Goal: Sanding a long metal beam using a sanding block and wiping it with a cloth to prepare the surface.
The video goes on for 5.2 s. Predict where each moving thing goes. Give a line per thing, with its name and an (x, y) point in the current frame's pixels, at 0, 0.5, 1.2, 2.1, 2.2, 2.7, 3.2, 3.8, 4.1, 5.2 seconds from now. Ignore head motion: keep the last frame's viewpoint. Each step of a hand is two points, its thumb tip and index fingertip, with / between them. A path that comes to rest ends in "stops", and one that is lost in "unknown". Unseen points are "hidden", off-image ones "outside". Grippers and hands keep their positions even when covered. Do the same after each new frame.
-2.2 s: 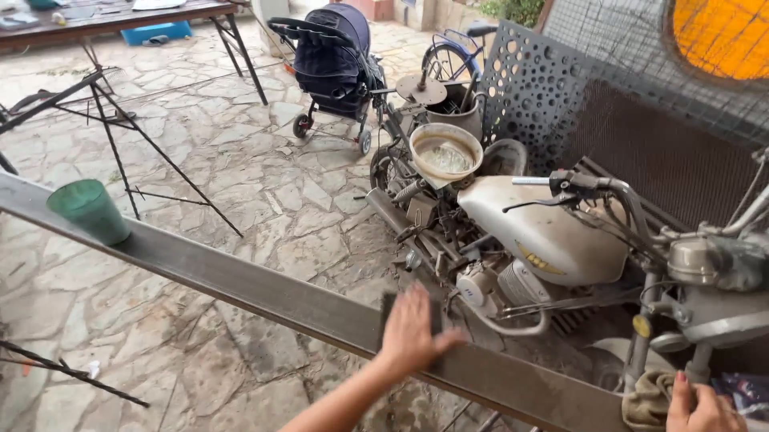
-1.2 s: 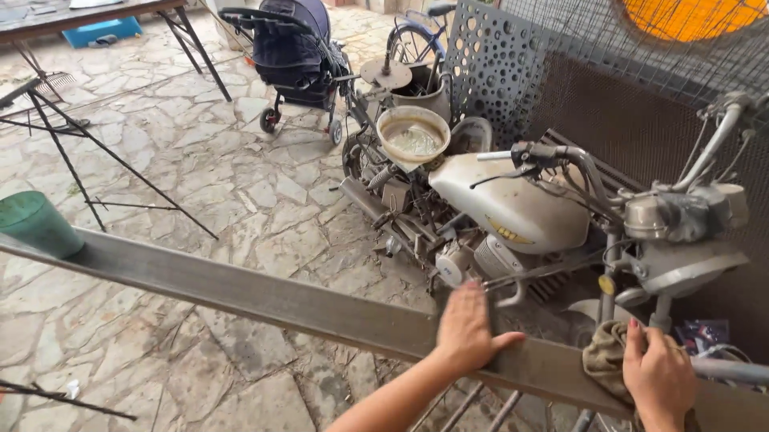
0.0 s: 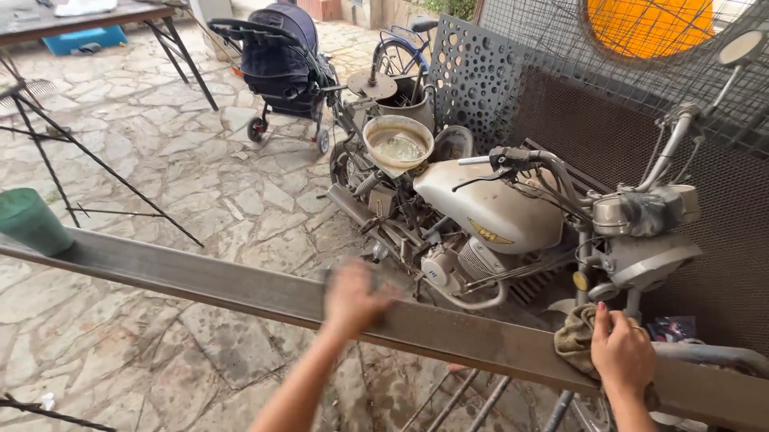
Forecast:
black sandpaper sheet: (356, 296) (286, 292) (356, 313) (375, 307) (377, 327) (363, 301) (363, 292) (367, 292) (365, 293) (329, 294)
left hand: (406, 290)/(369, 260) (344, 283)/(313, 266) (406, 322)/(370, 276) (419, 313)/(379, 272) (420, 326)/(382, 277) (406, 294)/(367, 260) (406, 288)/(373, 254) (416, 290)/(380, 258) (408, 285)/(372, 255) (362, 297)/(353, 267)

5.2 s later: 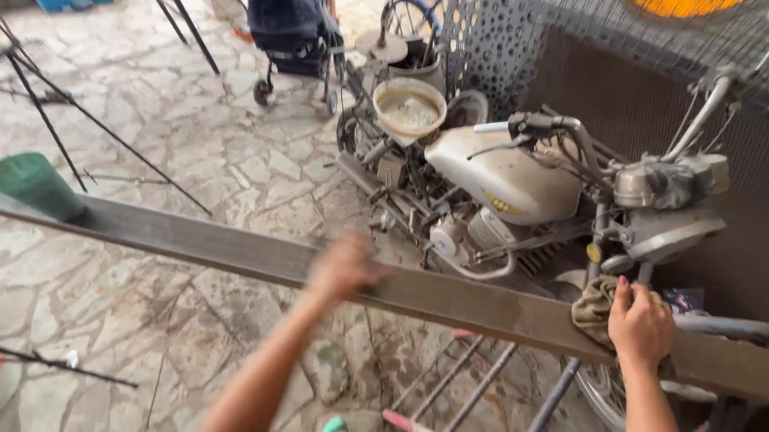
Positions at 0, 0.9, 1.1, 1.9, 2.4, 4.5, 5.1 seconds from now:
black sandpaper sheet: (346, 268) (430, 302) (433, 299) (457, 297) (457, 297) (597, 355) (354, 223)
olive-brown cloth rag: (601, 310) (602, 311) (616, 315) (350, 326) (67, 299) (337, 261) (183, 234)
left hand: (382, 272)/(371, 240) (481, 317)/(448, 264) (461, 273)/(449, 254) (358, 312)/(364, 316) (93, 287)/(103, 290) (289, 219)/(325, 228) (171, 206)/(175, 197)
right hand: (623, 281)/(628, 292) (624, 279)/(629, 297) (662, 285)/(653, 303) (365, 333)/(371, 313) (227, 296)/(231, 266) (636, 405)/(628, 405) (354, 245)/(351, 216)

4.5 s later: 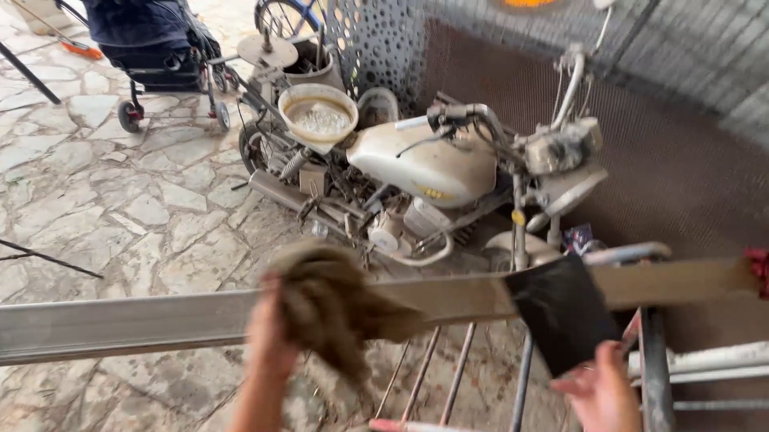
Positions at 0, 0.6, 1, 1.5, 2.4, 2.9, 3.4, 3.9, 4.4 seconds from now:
black sandpaper sheet: (562, 314) (328, 258) outside outside outside outside outside outside outside
olive-brown cloth rag: (330, 306) (106, 327) (97, 328) (98, 328) (129, 333) (130, 340) (110, 335) stops
left hand: (268, 277)/(302, 273) (80, 296)/(81, 284) (62, 293)/(65, 279) (70, 293)/(82, 298) (97, 299)/(97, 311) (89, 304)/(94, 306) (78, 296)/(86, 307) (73, 296)/(84, 309) (70, 297)/(88, 301)
right hand: (610, 349)/(602, 350) (348, 285)/(336, 255) outside outside outside outside outside outside outside

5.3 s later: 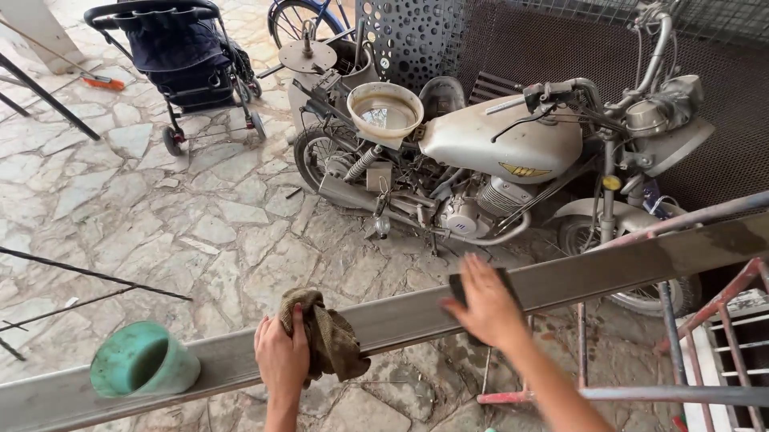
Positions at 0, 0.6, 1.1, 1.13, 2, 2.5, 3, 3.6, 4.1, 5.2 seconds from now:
black sandpaper sheet: (484, 300) (424, 307) (432, 328) (452, 320) (538, 287) (514, 265) (490, 280) (521, 298) (535, 272) (490, 314)
left hand: (298, 311)/(296, 311) (300, 309)/(299, 312) (300, 310)/(299, 312) (299, 311)/(299, 313) (298, 297)/(276, 301) (333, 306)/(292, 283) (332, 298)/(300, 296) (309, 294)/(295, 314) (308, 292)/(297, 310) (312, 292)/(302, 313)
right hand: (441, 300)/(461, 258) (387, 325)/(408, 276) (408, 350)/(412, 288) (440, 334)/(436, 277) (502, 282)/(514, 253) (470, 270)/(498, 233) (451, 290)/(470, 258) (478, 329)/(485, 268) (487, 285)/(502, 243) (442, 332)/(474, 275)

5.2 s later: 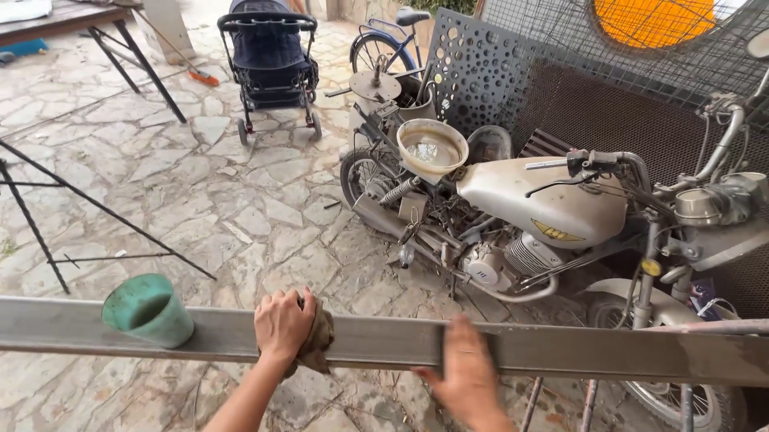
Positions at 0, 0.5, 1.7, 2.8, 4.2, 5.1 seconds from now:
black sandpaper sheet: (466, 358) (473, 351) (426, 353) (557, 367) (467, 369) (477, 369)
right hand: (416, 363)/(459, 315) (417, 364)/(451, 312) (387, 362)/(412, 315) (489, 365)/(541, 327) (420, 387)/(464, 329) (448, 395)/(475, 331)

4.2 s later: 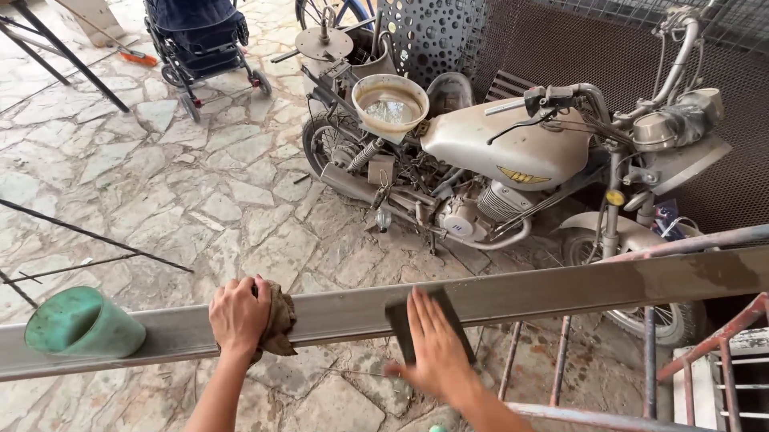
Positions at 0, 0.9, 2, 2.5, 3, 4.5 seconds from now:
black sandpaper sheet: (429, 328) (438, 326) (447, 292) (451, 335) (458, 331) (536, 287)
right hand: (383, 353)/(423, 289) (410, 356)/(434, 290) (400, 311)/(440, 260) (410, 343)/(453, 291) (427, 353)/(450, 296) (487, 282)/(532, 247)

